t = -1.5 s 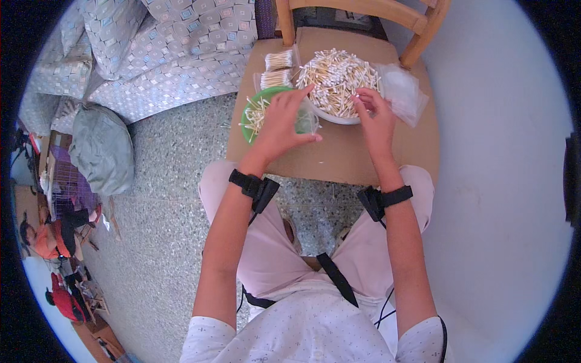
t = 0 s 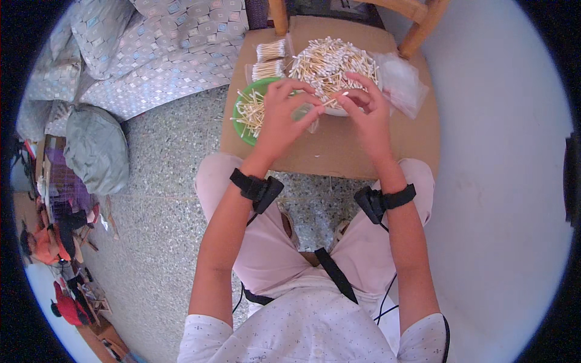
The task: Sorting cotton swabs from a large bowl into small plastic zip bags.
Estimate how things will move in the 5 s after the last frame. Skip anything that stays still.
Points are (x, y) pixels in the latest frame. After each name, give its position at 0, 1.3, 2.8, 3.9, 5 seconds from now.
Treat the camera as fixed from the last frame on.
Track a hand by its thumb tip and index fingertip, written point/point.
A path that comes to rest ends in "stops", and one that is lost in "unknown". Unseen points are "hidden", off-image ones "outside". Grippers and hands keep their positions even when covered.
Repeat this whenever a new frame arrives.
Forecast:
small clear zip bag: (306, 113) (307, 116) (312, 120) (311, 90) (300, 109)
cotton swab: (334, 99) (344, 86) hidden hidden hidden
left hand: (320, 115)/(318, 109) (320, 124)/(320, 80) (311, 121)/(331, 83) (281, 89)/(279, 76) (302, 120)/(290, 77)
right hand: (339, 100)/(338, 87) (361, 90)/(357, 86) (317, 119)/(315, 114) (341, 107)/(341, 98) (323, 115)/(320, 107)

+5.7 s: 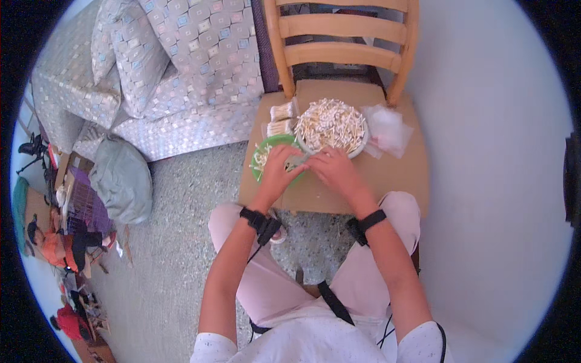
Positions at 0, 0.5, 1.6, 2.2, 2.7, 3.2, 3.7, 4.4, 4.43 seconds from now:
small clear zip bag: (298, 162) (304, 159) (305, 166) (313, 164) stops
left hand: (307, 171)/(302, 154) (315, 168)/(308, 152) (324, 181)/(321, 147) (307, 106)/(300, 100) (331, 116)/(326, 105) (331, 129)/(332, 113) (302, 109)/(308, 101) (317, 115)/(315, 111) (316, 114)/(315, 111)
right hand: (316, 172)/(310, 165) (350, 152)/(348, 143) (346, 127)/(362, 98) (341, 118)/(346, 103) (331, 127)/(339, 104) (331, 130)/(336, 108) (321, 137)/(329, 117) (314, 145)/(323, 125) (314, 145)/(322, 125)

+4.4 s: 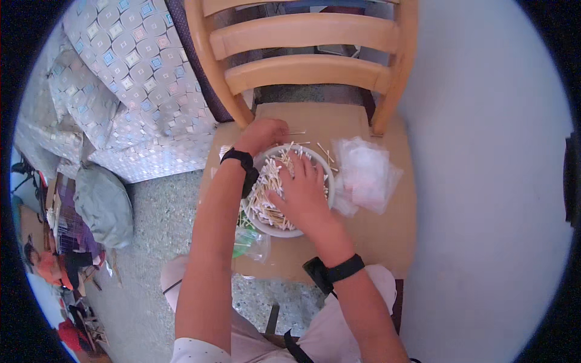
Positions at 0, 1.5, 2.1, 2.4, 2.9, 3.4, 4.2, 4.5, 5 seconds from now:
small clear zip bag: (252, 244) (252, 244) (252, 244) (252, 244) (252, 244) (236, 237) (215, 228) (224, 231) (214, 225)
large white bowl of cotton swabs: (288, 191) (289, 205) (285, 206) (284, 209) (281, 208) (283, 206) (283, 206) (279, 210) (277, 208)
left hand: (283, 141)/(282, 136) (284, 157)/(286, 152) (270, 133)/(265, 130) (284, 174)/(284, 169) (285, 179)/(292, 166) (251, 273)/(264, 254) (231, 228)/(234, 212) (232, 226)/(240, 208) (230, 289)/(226, 286)
right hand: (270, 191)/(282, 163) (262, 216)/(268, 182) (265, 211)/(273, 171) (291, 173)/(289, 154) (304, 168)/(297, 159) (302, 169)/(299, 163) (303, 173)/(301, 159) (300, 172)/(298, 153) (294, 179)/(296, 154)

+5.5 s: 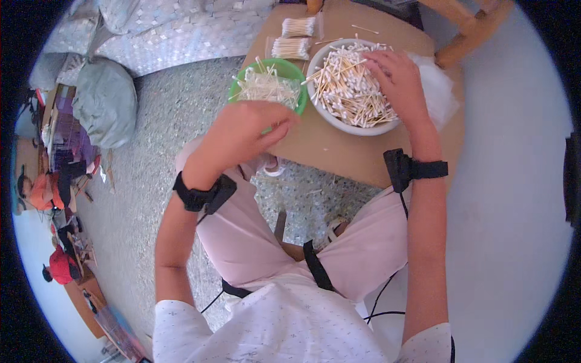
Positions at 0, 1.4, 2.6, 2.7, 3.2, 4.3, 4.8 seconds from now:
small clear zip bag: (277, 90) (277, 90) (277, 90) (277, 90) (284, 89) (306, 87) (305, 82)
cotton swab: hidden (353, 97) (335, 85) (336, 85) (327, 85) (333, 83) (338, 82)
left hand: (286, 134)/(287, 129) (347, 110)/(342, 105) (323, 93)/(322, 90) (324, 93)/(322, 90) (309, 96)/(307, 73) (309, 97)/(309, 71) (314, 93)/(307, 67)
right hand: (365, 69)/(366, 59) (360, 97)/(363, 95) (349, 90)/(348, 82) (348, 90)/(347, 81) (338, 95)/(334, 83) (344, 85)/(347, 75) (352, 85)/(358, 77)

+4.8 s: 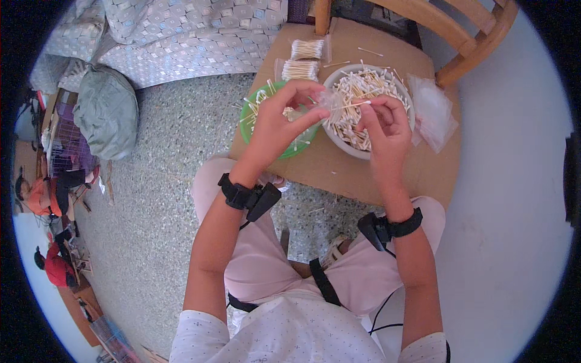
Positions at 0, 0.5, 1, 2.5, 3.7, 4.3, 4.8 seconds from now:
small clear zip bag: (315, 103) (323, 111) (331, 93) (332, 106) stops
left hand: (327, 117)/(320, 90) (329, 119)/(324, 89) (291, 86)/(292, 80) (335, 228)/(334, 225) (348, 275)/(350, 272) (371, 258)/(374, 255) (397, 232)/(400, 229)
right hand: (363, 109)/(369, 101) (338, 129)/(332, 118) (373, 115)/(371, 104) (454, 217)/(469, 196) (474, 273)/(475, 270) (478, 270)/(479, 267) (473, 267)/(473, 265)

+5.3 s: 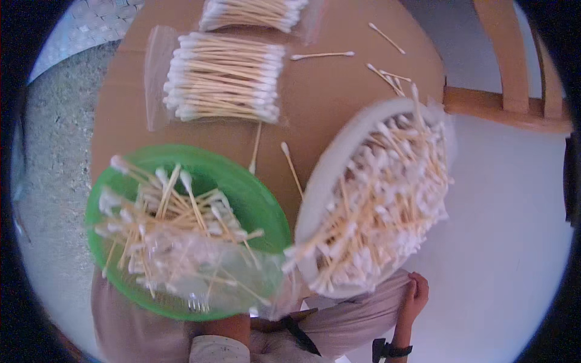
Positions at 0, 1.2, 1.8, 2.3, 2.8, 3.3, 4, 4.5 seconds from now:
large white bowl of cotton swabs: (372, 198) (368, 195) (355, 141) (396, 186) (401, 195) stops
cotton swab: (293, 170) (293, 170) (293, 170) (293, 170) (293, 170) (268, 144) (289, 52) hidden
left hand: (329, 256)/(332, 252) (387, 214)/(434, 192) (167, 182)/(182, 109) (206, 180)/(212, 155) (205, 179)/(206, 157) (288, 137)/(298, 125) (280, 85)/(275, 71) (288, 33)/(284, 30)
right hand: (412, 283)/(411, 278) (418, 146)/(406, 114) (395, 149)/(400, 129) (418, 170)/(427, 159) (431, 174)/(436, 167) (439, 254)/(434, 253) (429, 197)/(430, 174) (430, 188)/(421, 174)

